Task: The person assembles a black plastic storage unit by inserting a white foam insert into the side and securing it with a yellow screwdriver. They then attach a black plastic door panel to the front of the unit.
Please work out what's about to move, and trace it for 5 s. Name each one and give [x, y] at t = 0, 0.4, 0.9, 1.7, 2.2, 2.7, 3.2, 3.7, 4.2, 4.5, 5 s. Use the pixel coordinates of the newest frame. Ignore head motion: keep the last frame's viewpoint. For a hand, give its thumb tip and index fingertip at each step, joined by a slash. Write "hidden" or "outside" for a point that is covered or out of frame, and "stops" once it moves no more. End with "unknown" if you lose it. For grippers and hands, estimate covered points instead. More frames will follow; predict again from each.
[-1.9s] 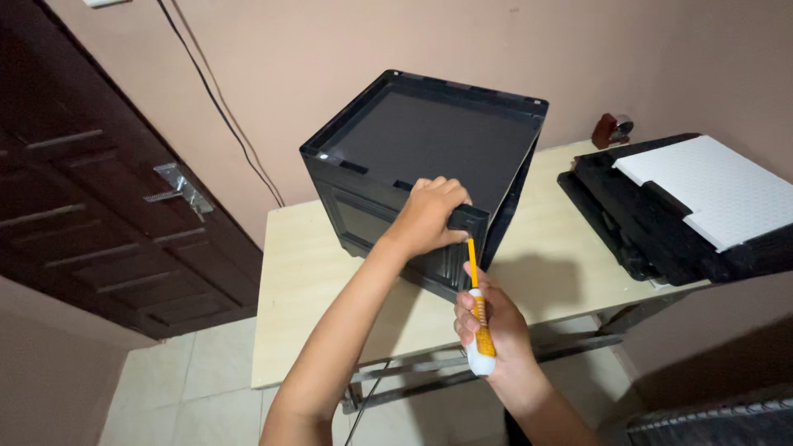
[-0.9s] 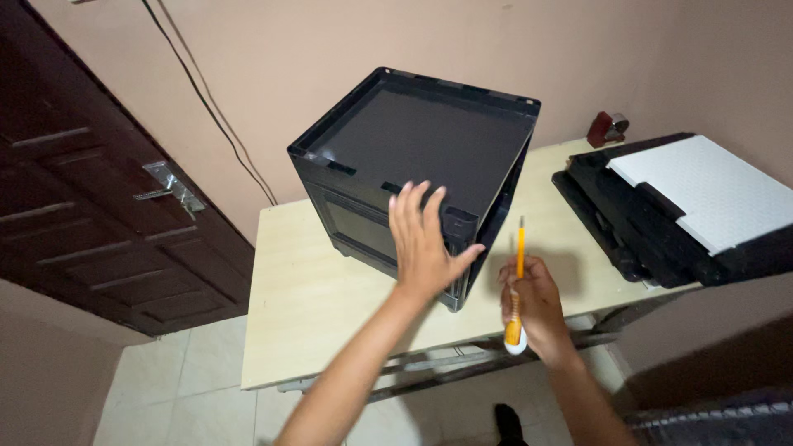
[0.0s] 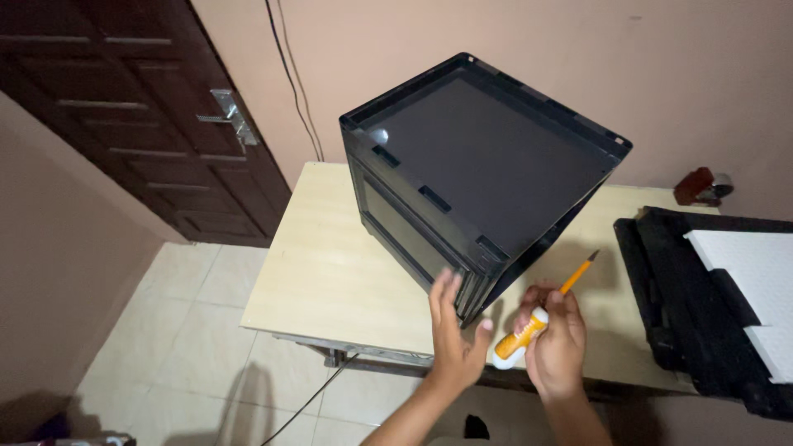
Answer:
yellow and white screwdriver: [544, 312] [556, 281] [545, 321] [447, 330] [446, 327] [437, 325] stops
black plastic storage unit: [471, 182] [471, 182] [471, 182] [471, 182] [489, 184] stops
left hand: [487, 315]/[454, 273] [487, 297]/[475, 284] [527, 351]/[518, 334] [437, 353]/[433, 341] [435, 349]/[431, 337] [424, 346]/[424, 342] [417, 340]/[417, 348] stops
right hand: [557, 293]/[540, 285] [533, 262]/[536, 248] [565, 288]/[545, 277] [527, 241]/[502, 223] [531, 253]/[511, 242] [511, 269]/[498, 244] [510, 269]/[488, 255] stops

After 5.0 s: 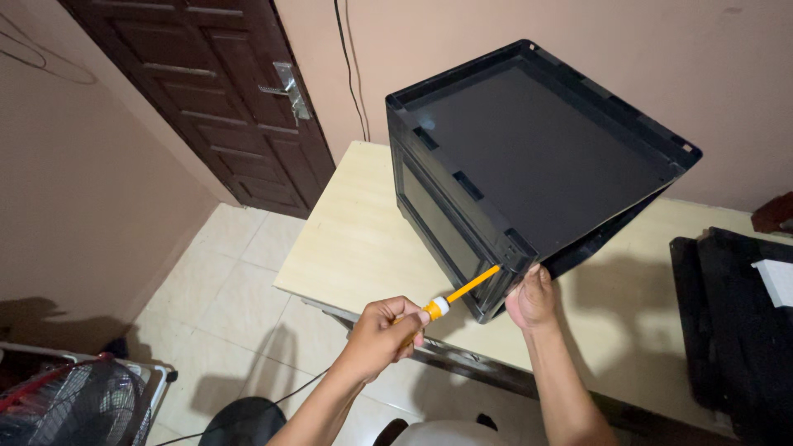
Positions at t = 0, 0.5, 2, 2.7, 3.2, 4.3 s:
yellow and white screwdriver: [445, 302] [464, 335] [655, 342] [659, 335] stops
black plastic storage unit: [524, 176] [525, 173] [452, 177] [452, 178] [458, 175] [493, 193]
white door panel with black handle: [777, 281] [777, 281] [777, 281] [777, 281] outside outside
left hand: [424, 318]/[424, 325] [448, 357]/[449, 346] [397, 264]/[390, 239] [372, 253]/[377, 238] [380, 247]/[383, 236] [496, 387]/[508, 381]
right hand: [536, 268]/[517, 256] [565, 287]/[541, 267] [643, 336]/[658, 323] [688, 337]/[725, 328] outside outside/[515, 424]

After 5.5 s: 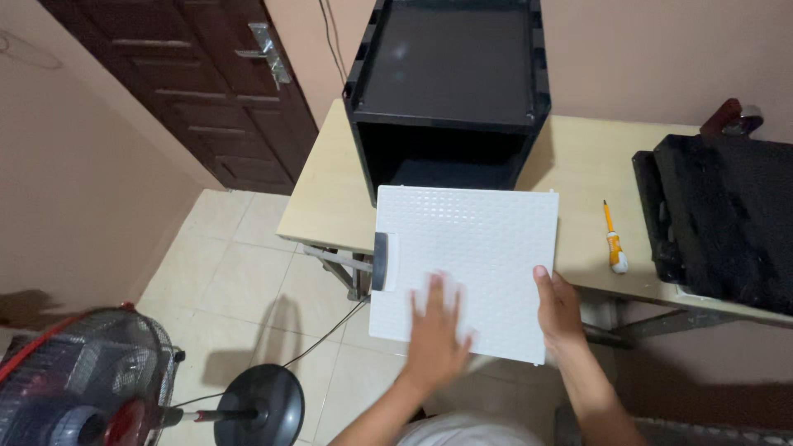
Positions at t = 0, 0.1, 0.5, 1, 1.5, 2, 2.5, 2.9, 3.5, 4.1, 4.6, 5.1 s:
white door panel with black handle: [465, 273] [457, 274] [474, 262] [434, 281] [450, 299] [456, 297] [455, 296] [485, 308] [492, 271] [461, 290] [467, 294] [445, 288]
left hand: [473, 334]/[457, 285] [514, 364]/[510, 317] [447, 323]/[470, 286] [319, 268]/[353, 248] [352, 304]/[355, 238] [385, 285]/[395, 277] [385, 292]/[386, 278] [392, 284]/[377, 247] [429, 290]/[417, 288] [456, 348]/[466, 340] [462, 363]/[477, 345] [415, 265]/[412, 261]
right hand: [541, 272]/[525, 264] [534, 272]/[519, 268] [551, 268]/[534, 262] [512, 308]/[517, 297] [536, 298]/[551, 259] [527, 298]/[540, 262] [526, 290]/[537, 258] [535, 297]/[532, 264] [557, 288]/[586, 251] [518, 299]/[515, 268] [527, 300]/[523, 274] [475, 332]/[484, 282]

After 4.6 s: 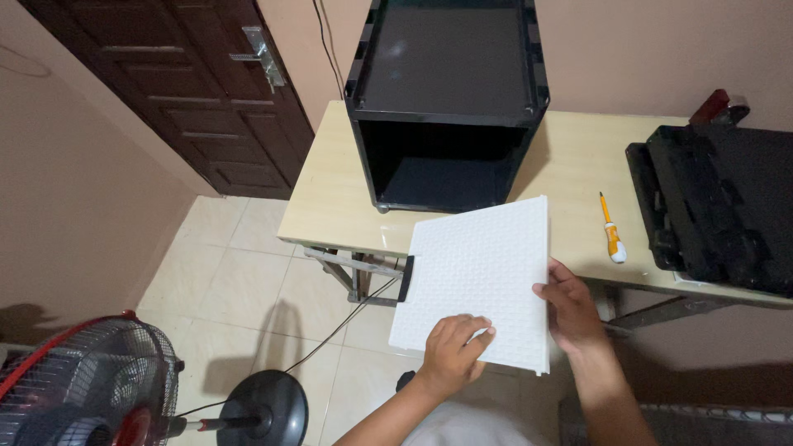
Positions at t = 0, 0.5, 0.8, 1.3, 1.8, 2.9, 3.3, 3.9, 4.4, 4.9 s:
white door panel with black handle: [477, 282] [456, 277] [454, 271] [534, 250] [520, 246] [439, 234] [436, 245] [418, 222] stops
left hand: [475, 350]/[489, 330] [425, 256]/[421, 252] [410, 245]/[403, 235] [419, 237]/[399, 228] [423, 239]/[410, 226] [384, 209]/[384, 206] [384, 215]/[388, 216] [389, 212]/[386, 212] stops
right hand: [535, 287]/[530, 263] [486, 319]/[492, 271] [492, 353]/[491, 295] [544, 317]/[554, 291] [527, 317]/[531, 305] [434, 298]/[451, 296] [425, 188]/[433, 179] [378, 157]/[373, 124] [385, 157]/[379, 128] [384, 155]/[378, 130]

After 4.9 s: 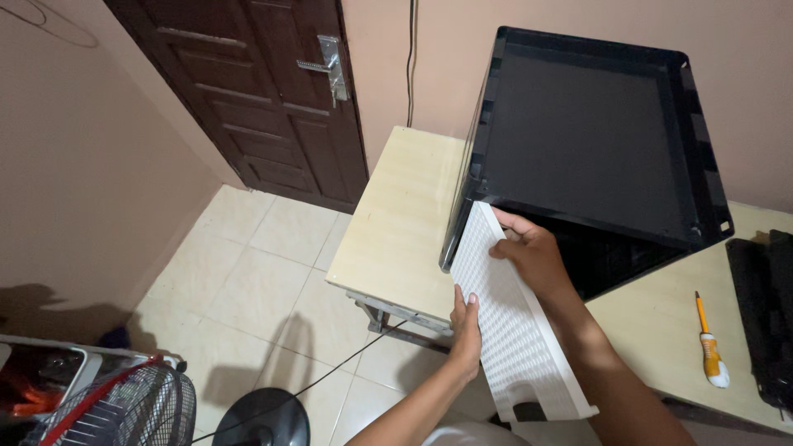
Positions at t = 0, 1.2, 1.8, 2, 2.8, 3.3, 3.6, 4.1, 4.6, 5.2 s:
white door panel with black handle: [515, 322] [515, 317] [517, 322] [518, 322] [526, 317] [528, 313] [532, 311] [553, 293] [553, 287] [550, 296]
left hand: [472, 296]/[456, 285] [471, 294]/[458, 284] [473, 296]/[458, 287] [474, 296]/[459, 285] [479, 292]/[460, 282] [480, 290]/[460, 281] [482, 290]/[460, 282] [494, 283]/[460, 281] [482, 293]/[467, 269] [476, 279]/[471, 268]
right hand: [494, 249]/[488, 215] [489, 244]/[484, 210] [492, 249]/[486, 212] [491, 246]/[486, 212] [508, 268]/[501, 234] [516, 269]/[508, 232] [520, 268]/[512, 239] [602, 349]/[587, 318] [570, 340]/[592, 341] [568, 352]/[578, 358]

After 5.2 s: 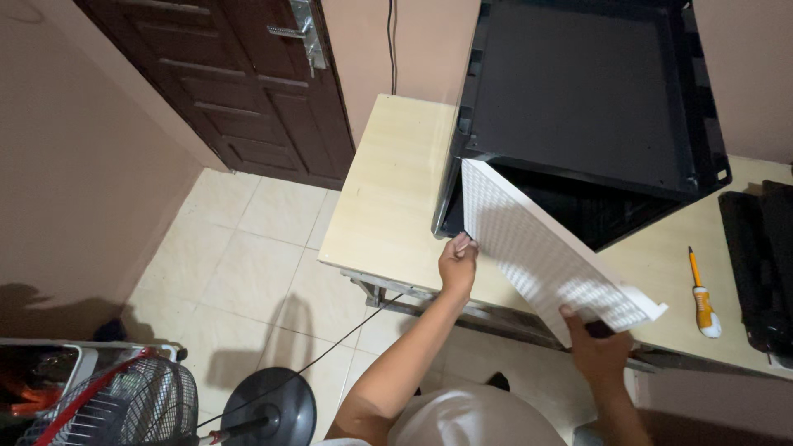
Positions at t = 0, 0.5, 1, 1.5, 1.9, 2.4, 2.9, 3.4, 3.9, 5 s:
white door panel with black handle: [548, 255] [540, 256] [531, 256] [536, 252] [538, 253] [534, 249] [539, 250] [543, 250] [527, 252] [518, 255]
left hand: [472, 244]/[467, 233] [468, 231]/[482, 232] [452, 227]/[470, 223] stops
right hand: [567, 309]/[577, 314] [548, 312]/[562, 306] [540, 314]/[553, 307] [543, 311]/[552, 307] [543, 308]/[553, 303] [540, 309]/[549, 305] [543, 310]/[548, 315] [542, 303]/[551, 305] [533, 310]/[539, 310] [528, 311]/[538, 304]

